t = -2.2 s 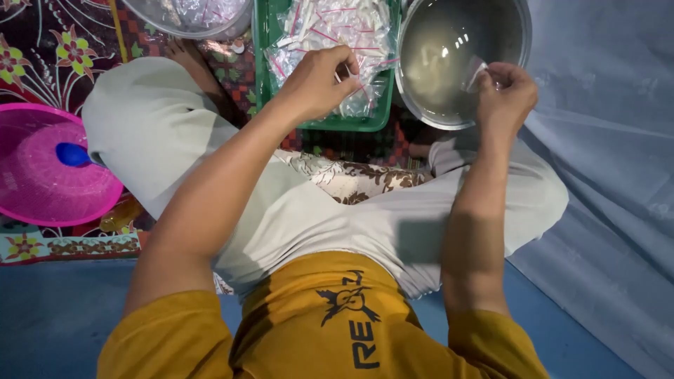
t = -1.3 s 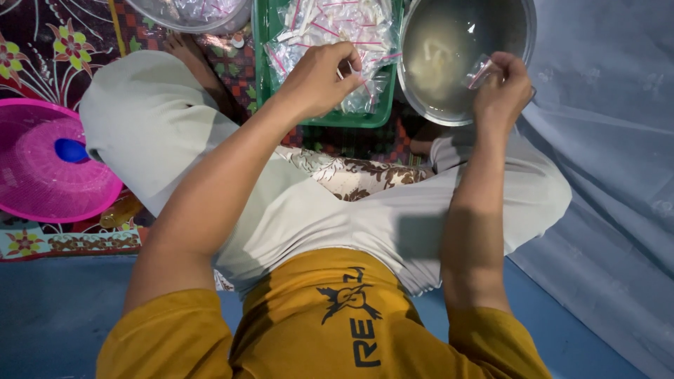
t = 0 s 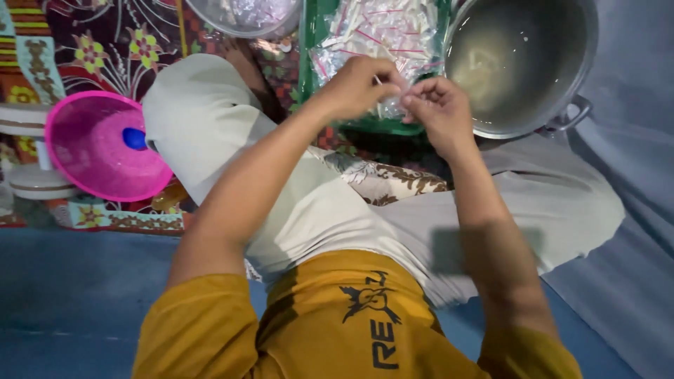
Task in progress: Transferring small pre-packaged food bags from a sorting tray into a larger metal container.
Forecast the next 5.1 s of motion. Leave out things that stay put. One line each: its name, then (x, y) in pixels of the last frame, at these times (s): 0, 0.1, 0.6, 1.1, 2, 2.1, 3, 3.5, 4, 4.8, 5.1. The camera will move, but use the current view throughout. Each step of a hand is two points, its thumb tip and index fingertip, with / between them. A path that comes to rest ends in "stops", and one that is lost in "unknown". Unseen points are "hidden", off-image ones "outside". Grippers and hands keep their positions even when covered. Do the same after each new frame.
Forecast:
small clear zip bag: (400, 93) (385, 73) (255, 1) hidden hidden hidden hidden hidden hidden hidden hidden
small clear zip bag: hidden hidden hidden hidden (410, 81) (413, 75) (412, 78) (416, 57) (464, 34) (530, 68) (527, 54)
left hand: (393, 92)/(398, 92) (377, 64)/(382, 59) (260, 11)/outside (347, 53)/(354, 52) (410, 59)/(411, 57) (409, 62)/(408, 59) (402, 64)/(389, 69) (399, 56)/(400, 49) (393, 51)/(392, 36) stops
right hand: (408, 101)/(412, 95) (413, 89)/(417, 86) (436, 80)/(445, 75) (425, 86)/(429, 81) (422, 77)/(425, 65) (424, 72)/(455, 38) (424, 72)/(429, 65) (435, 47)/(449, 25) (487, 39)/(498, 25) (549, 61)/(549, 57) (553, 67)/(553, 57)

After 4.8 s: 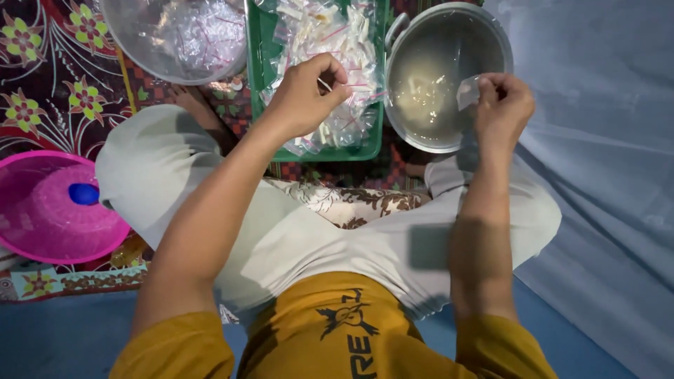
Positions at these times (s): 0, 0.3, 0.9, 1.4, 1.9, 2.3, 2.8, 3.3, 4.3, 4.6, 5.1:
small clear zip bag: (471, 93) (466, 81) (372, 110) (201, 51) hidden hidden hidden hidden hidden hidden hidden
small clear zip bag: hidden hidden hidden hidden hidden hidden (364, 130) (380, 89) (364, 106) (365, 109) (368, 112)
left hand: (344, 94)/(340, 87) (344, 94)/(339, 87) (358, 115)/(359, 107) (201, 73)/(183, 49) (292, 84)/(281, 63) (285, 70)/(291, 61) (371, 116)/(371, 111) (362, 92)/(361, 96) (363, 122)/(360, 127) (359, 123)/(355, 126) (357, 117)/(361, 117)
right hand: (486, 85)/(485, 82) (490, 89)/(488, 81) (385, 108)/(384, 98) (379, 113)/(377, 103) (373, 117)/(373, 104) (364, 119)/(363, 104) (364, 120)/(364, 113) (394, 97)/(413, 80) (379, 107)/(380, 104) (373, 111)/(373, 106) (369, 106)/(373, 102)

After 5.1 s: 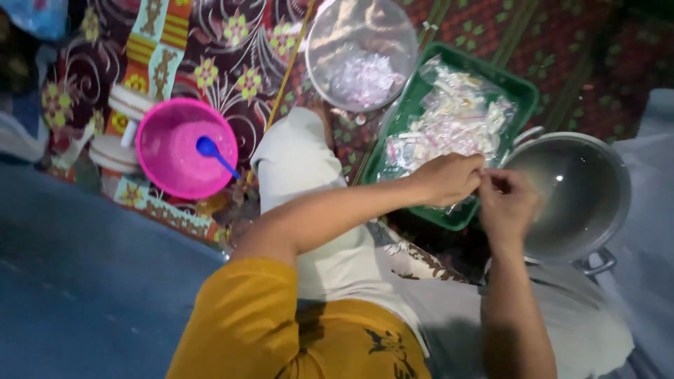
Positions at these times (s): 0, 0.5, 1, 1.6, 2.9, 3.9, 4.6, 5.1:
small clear zip bag: (482, 177) (476, 180) (483, 177) (521, 169) (541, 174) (384, 79) hidden hidden
left hand: (473, 175)/(475, 178) (469, 170)/(462, 171) (470, 167)/(473, 164) (468, 154)/(466, 145) (469, 161)/(470, 150) (383, 92)/(378, 58) (418, 153)/(422, 147) (463, 182)/(479, 172)
right hand: (484, 173)/(489, 171) (483, 177)/(487, 176) (492, 175)/(503, 172) (554, 178)/(557, 176) (561, 195)/(568, 185) (489, 186)/(489, 177) (476, 188)/(479, 177) (457, 190)/(467, 173)

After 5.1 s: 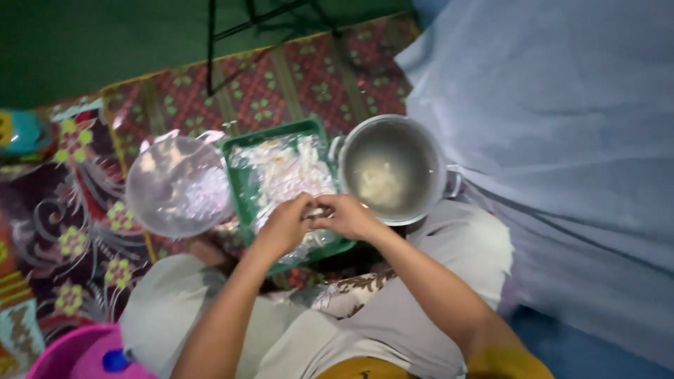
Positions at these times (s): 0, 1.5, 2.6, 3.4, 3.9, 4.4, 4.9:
small clear zip bag: (316, 214) (314, 199) (312, 212) (314, 200) (384, 163) (384, 168) (379, 165)
left hand: (311, 222)/(315, 206) (305, 200)/(305, 195) (306, 211)/(297, 216) (296, 203)/(292, 200) (278, 215)/(282, 209) (276, 213)/(278, 206) (275, 212)/(277, 205)
right hand: (313, 230)/(310, 212) (322, 194)/(332, 172) (315, 213)/(316, 205) (327, 190)/(328, 185) (388, 162)/(392, 160) (391, 169)/(391, 164) (396, 169)/(390, 164)

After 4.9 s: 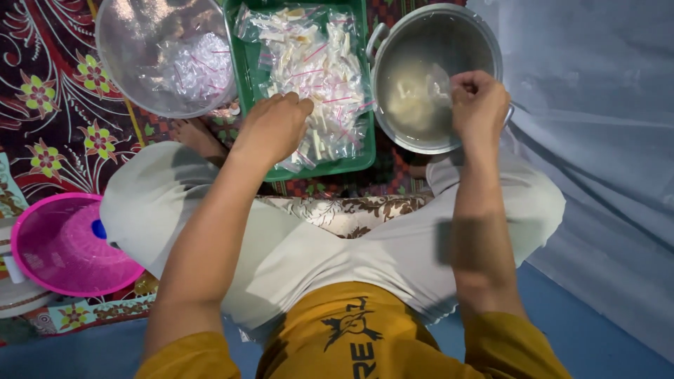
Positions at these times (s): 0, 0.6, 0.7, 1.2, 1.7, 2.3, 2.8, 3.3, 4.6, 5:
small clear zip bag: (439, 83) (438, 88) (436, 89) (442, 88) (364, 127) (202, 70) hidden hidden hidden hidden
left hand: (300, 123)/(303, 114) (303, 124)/(303, 115) (303, 124)/(304, 114) (300, 123)/(301, 114) (352, 138)/(354, 130) (215, 83)/(211, 77) (276, 105)/(275, 81) (274, 124)/(295, 96) (346, 126)/(347, 121) (357, 138)/(349, 135)
right hand: (460, 93)/(454, 86) (454, 95)/(447, 88) (449, 98)/(447, 90) (461, 95)/(455, 84) (378, 131)/(376, 105) (380, 127)/(376, 101) (378, 132)/(373, 104) (375, 133)/(366, 109) (365, 107)/(378, 104) (355, 119)/(361, 114)

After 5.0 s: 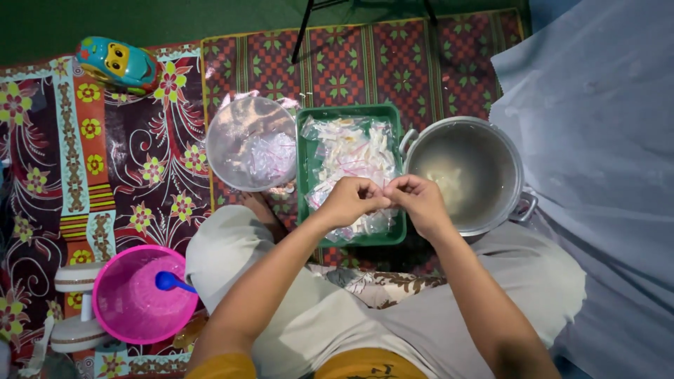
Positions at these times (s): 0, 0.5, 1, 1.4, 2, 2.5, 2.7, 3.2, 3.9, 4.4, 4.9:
small clear zip bag: (383, 202) (376, 203) (382, 187) (429, 173) (471, 172) (467, 168) (440, 165) (380, 194) (268, 146) hidden hidden
left hand: (386, 205)/(380, 203) (372, 198)/(370, 191) (369, 188)/(370, 182) (372, 190)/(371, 181) (363, 194)/(365, 186) (361, 192)/(363, 183) (368, 198)/(375, 173) (375, 206)/(377, 180) (266, 149)/(241, 138) (320, 212)/(327, 199) (324, 200)/(327, 200)
right hand: (385, 191)/(390, 188) (381, 203)/(383, 196) (393, 183)/(390, 171) (437, 170)/(450, 159) (483, 172)/(489, 166) (484, 171)/(483, 165) (452, 172)/(456, 166) (393, 207)/(392, 197) (394, 199)/(392, 193) stops

